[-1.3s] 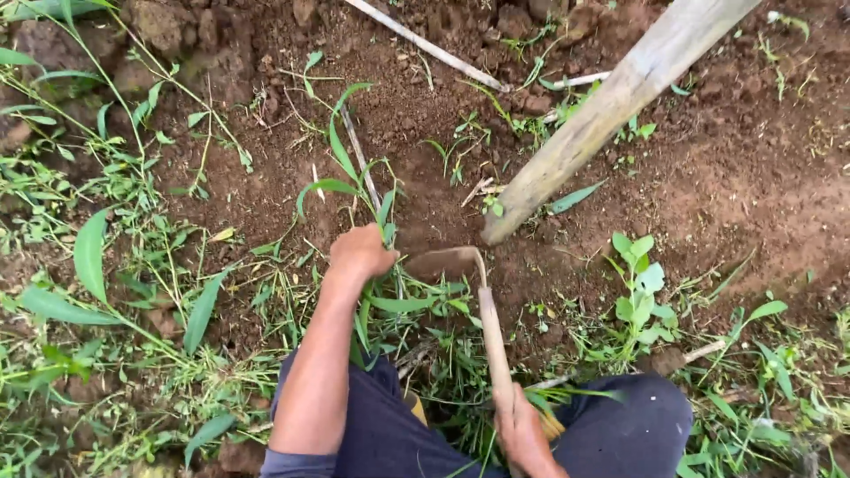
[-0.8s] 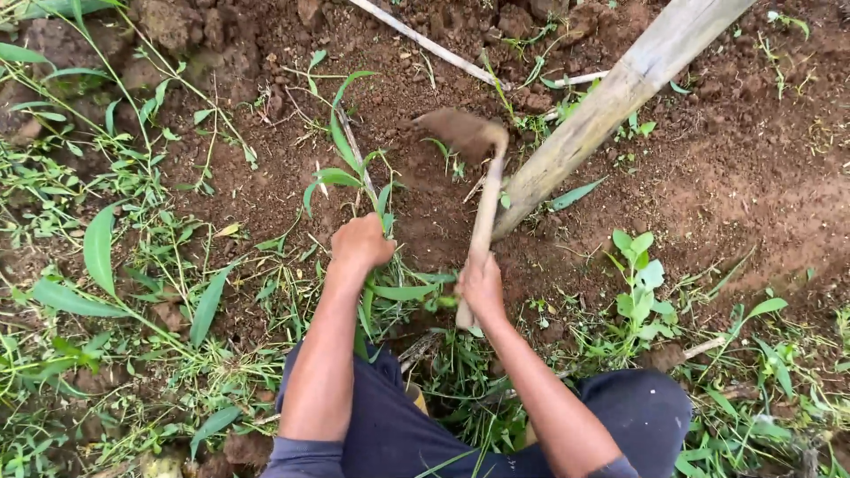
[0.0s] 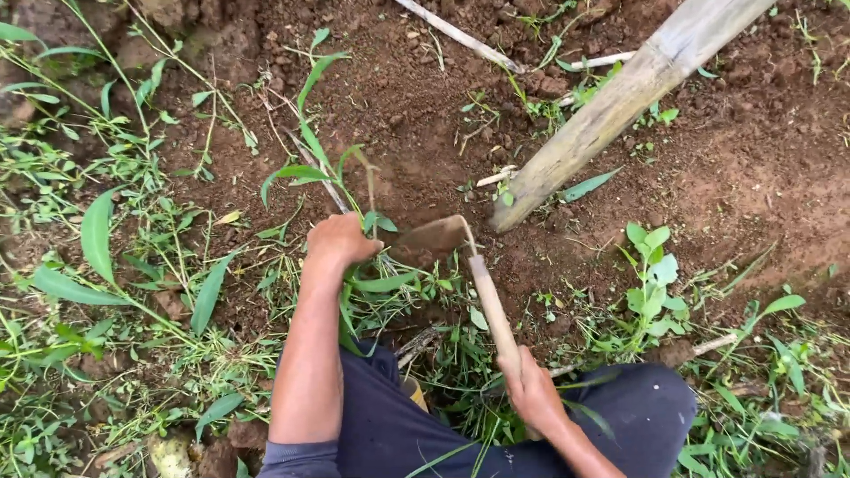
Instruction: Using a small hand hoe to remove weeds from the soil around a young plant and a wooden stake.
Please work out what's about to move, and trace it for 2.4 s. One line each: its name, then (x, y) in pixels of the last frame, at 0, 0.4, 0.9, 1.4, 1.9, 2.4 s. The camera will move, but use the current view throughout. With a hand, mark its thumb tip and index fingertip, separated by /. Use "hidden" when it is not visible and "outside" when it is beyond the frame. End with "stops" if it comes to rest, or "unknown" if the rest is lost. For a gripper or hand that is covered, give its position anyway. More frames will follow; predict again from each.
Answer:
small hand hoe with wooden handle: (485, 289) (501, 295) (533, 290) (533, 301) (531, 313) (542, 330)
bunch of long-leaved green weeds: (348, 226) (360, 237) (422, 294) stops
left hand: (381, 250)/(361, 246) (399, 227)/(350, 185) (403, 221)/(377, 185) (432, 237)/(421, 213) (420, 215)/(403, 220) (403, 244)/(397, 247)
right hand: (502, 357)/(502, 360) (515, 366)/(517, 365) (539, 375)/(550, 358) (562, 393)/(565, 369) (563, 401)/(570, 369) (576, 436)/(581, 418)

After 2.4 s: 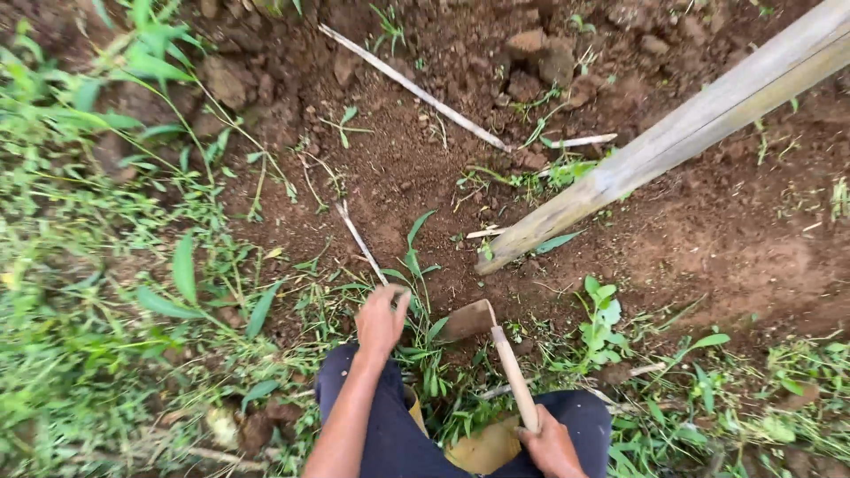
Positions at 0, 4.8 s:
left hand: (407, 293)/(403, 291) outside

